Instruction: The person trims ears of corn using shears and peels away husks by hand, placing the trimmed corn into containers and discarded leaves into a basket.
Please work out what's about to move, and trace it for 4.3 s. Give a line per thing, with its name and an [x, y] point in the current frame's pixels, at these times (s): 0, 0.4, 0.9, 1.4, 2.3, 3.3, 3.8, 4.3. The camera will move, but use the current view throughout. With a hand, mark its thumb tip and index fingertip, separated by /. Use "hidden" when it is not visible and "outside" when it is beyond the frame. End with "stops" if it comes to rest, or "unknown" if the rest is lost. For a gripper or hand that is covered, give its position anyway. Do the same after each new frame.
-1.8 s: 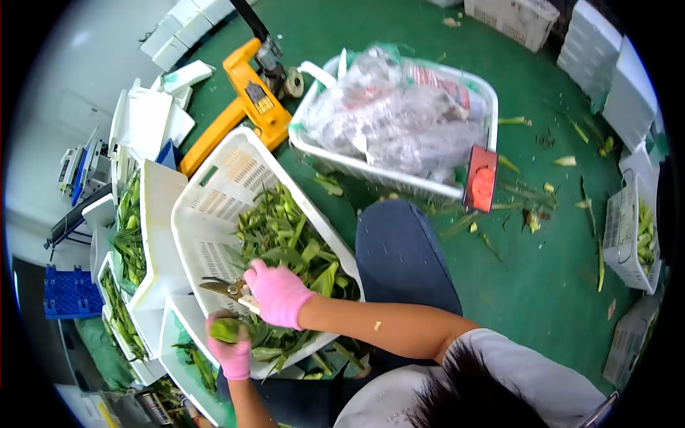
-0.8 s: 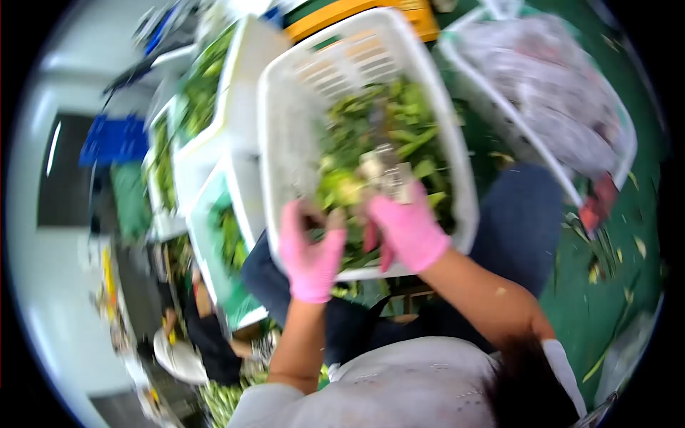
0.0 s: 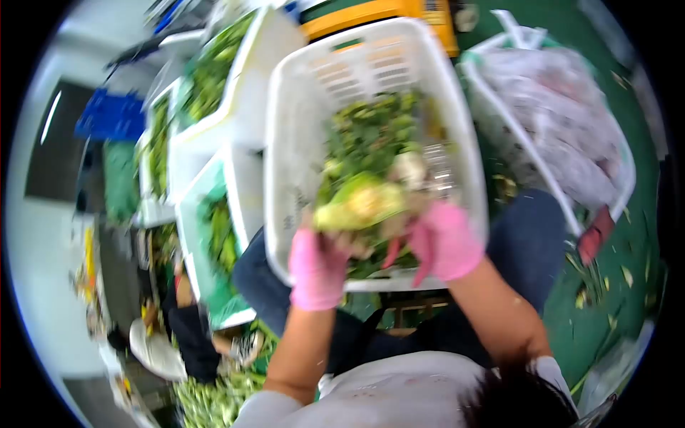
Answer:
red-handled pruning shears: [430, 173] [356, 230] [377, 221] [331, 253] hidden [393, 220] [385, 225] [401, 315]
short green ear of corn: [362, 203] [338, 214] [225, 235] [289, 386] hidden hidden hidden hidden
long green ear of corn: hidden hidden hidden [212, 248] [256, 204] [272, 236] [287, 234] [341, 256]
left hand: [300, 217]/[334, 217] [309, 215]/[340, 205] [225, 260]/[244, 250] [299, 382]/[297, 385] [268, 207]/[257, 218] [249, 231]/[280, 199] [265, 201]/[296, 196] [298, 213]/[340, 209]
right hand: [401, 201]/[383, 186] [355, 257]/[352, 233] [369, 214]/[355, 229] [334, 235]/[321, 249] [368, 212]/[365, 217] [371, 246]/[386, 196] [405, 204]/[368, 225] [386, 323]/[373, 332]

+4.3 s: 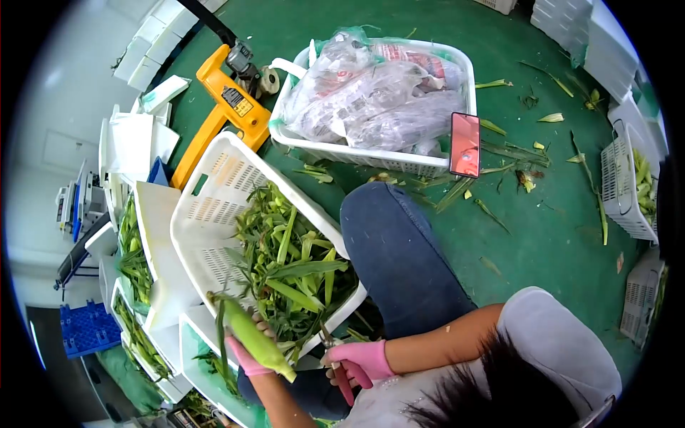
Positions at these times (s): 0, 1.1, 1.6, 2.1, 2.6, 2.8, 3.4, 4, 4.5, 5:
red-handled pruning shears: [332, 348] [253, 319] [263, 314] [251, 318] [265, 300] [266, 319] [271, 321] [254, 333] [248, 304] [260, 276]
long green ear of corn: [255, 339] [228, 347] [220, 335] [215, 341] [186, 320] [176, 327] [229, 327] [257, 347] [250, 343] [243, 351]
pale green corn husk: hidden hidden hidden hidden hidden hidden hidden [226, 327] [229, 317] [231, 291]
left hand: [226, 329]/[249, 310] [252, 354]/[231, 330] [248, 348]/[219, 328] [245, 356]/[216, 329] [179, 327]/[177, 309] [171, 338]/[169, 326] [215, 347]/[222, 321] [230, 338]/[248, 315] [241, 338]/[253, 322] [239, 348]/[251, 332]
right hand: [321, 360]/[325, 370] [257, 344]/[242, 312] [273, 339]/[254, 301] [262, 341]/[259, 329] [265, 321]/[261, 312] [265, 337]/[264, 332] [280, 340]/[271, 324] [270, 351]/[260, 347] [248, 307]/[250, 315] [257, 260]/[253, 275]

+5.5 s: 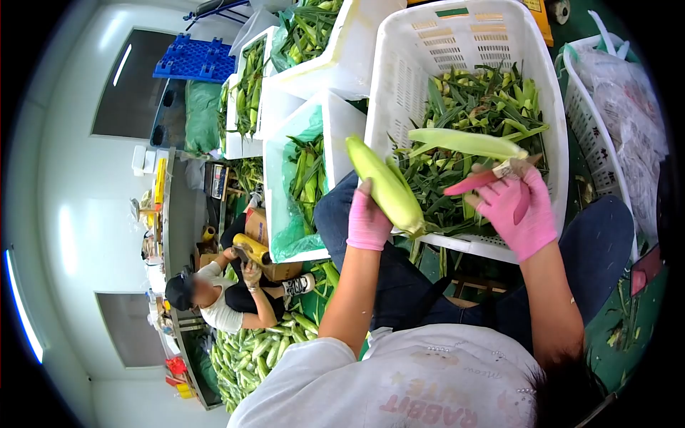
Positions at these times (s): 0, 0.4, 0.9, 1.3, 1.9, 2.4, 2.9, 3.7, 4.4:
red-handled pruning shears: [510, 169] [494, 187] [472, 189] [472, 184] [478, 194] [493, 181] [411, 218] [306, 160] [324, 159]
long green ear of corn: [384, 186] [368, 189] [387, 184] [391, 186] [428, 215] [443, 202] hidden hidden [312, 253]
pale green corn husk: [467, 142] [451, 154] [453, 169] hidden hidden hidden hidden hidden hidden
left hand: [364, 181]/[380, 167] [343, 180]/[366, 166] [376, 185]/[383, 167] [381, 189]/[395, 167] [435, 233]/[437, 190] [430, 231]/[413, 199] [358, 231]/[349, 233] [264, 291]/[276, 296] [300, 251]/[313, 251]
right hand: [526, 160]/[490, 160] [507, 175]/[484, 175] [447, 220]/[455, 204] [465, 198]/[472, 181] [459, 222]/[462, 206] [476, 200]/[468, 198] [386, 230]/[401, 200] [311, 218]/[324, 191] [320, 213]/[330, 192]

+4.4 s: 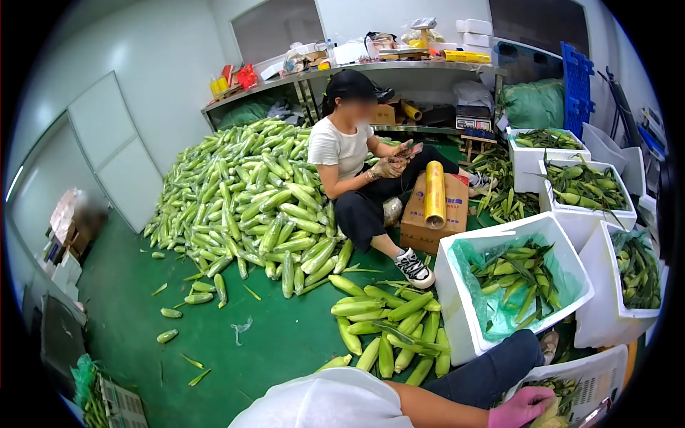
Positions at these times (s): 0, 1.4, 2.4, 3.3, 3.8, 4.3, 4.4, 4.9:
long green ear of corn: [549, 415] outside hidden hidden hidden hidden hidden hidden
plump leafy ear of corn: hidden hidden [499, 287] [527, 271] outside outside outside outside
left hand: [551, 403]/[545, 408] outside [520, 282]/[522, 282] [526, 283]/[525, 267] [567, 422]/[573, 412] outside/[575, 421] outside/[574, 427] outside
right hand: [565, 402]/[567, 392] outside outside outside unknown

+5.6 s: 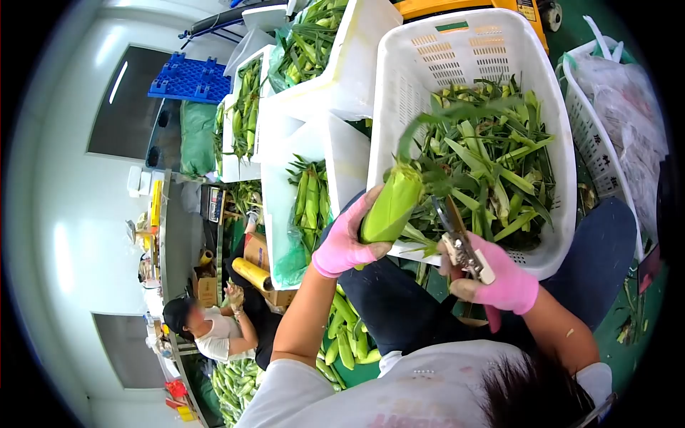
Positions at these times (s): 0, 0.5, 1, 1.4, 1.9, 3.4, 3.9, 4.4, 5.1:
red-handled pruning shears: [460, 248] [476, 234] [516, 208] hidden hidden hidden hidden hidden [478, 211]
plump leafy ear of corn: [392, 208] [407, 220] [458, 206] [482, 246] [445, 202] hidden hidden [394, 180] [433, 219]
left hand: [393, 252]/[387, 186] [391, 260]/[416, 202] [431, 225]/[445, 185] [454, 211]/[445, 202] [430, 203]/[455, 195] unknown
right hand: [452, 290]/[443, 253] [464, 276]/[464, 247] [489, 221]/[498, 198] [493, 189]/[493, 170] [383, 312]/[360, 290] unknown

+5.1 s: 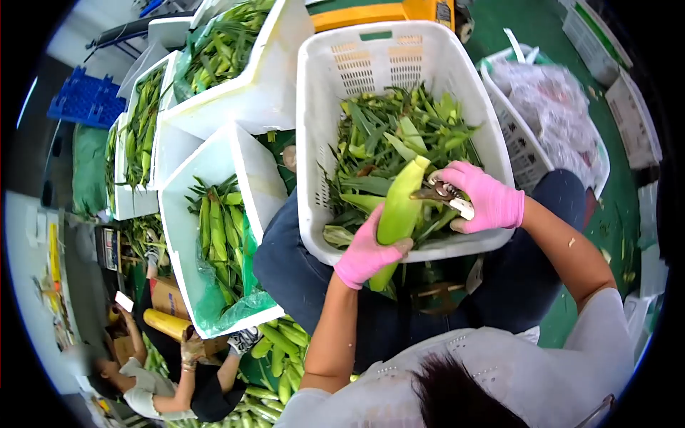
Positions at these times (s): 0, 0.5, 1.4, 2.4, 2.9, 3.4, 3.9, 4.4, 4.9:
red-handled pruning shears: [445, 195] [475, 191] [483, 179] hidden hidden hidden [458, 256] [475, 184] [491, 196]
plump leafy ear of corn: [399, 212] [425, 208] [434, 205] hidden hidden hidden hidden hidden hidden
green ear of corn with long leaves: hidden hidden hidden [212, 230] [212, 230] [234, 236] [257, 242] [193, 233] [449, 148]
white plastic basket of corn leaves: [398, 144] [398, 144] [398, 144] [396, 149] [400, 152] [404, 156] [409, 159] [428, 156] [428, 156]
left hand: [410, 243]/[399, 202] [441, 246]/[417, 197] [449, 194]/[438, 192] [204, 324]/[189, 320] unknown
right hand: [457, 223]/[435, 179] [481, 216]/[462, 166] [482, 199]/[479, 203] [432, 161]/[426, 144] unknown

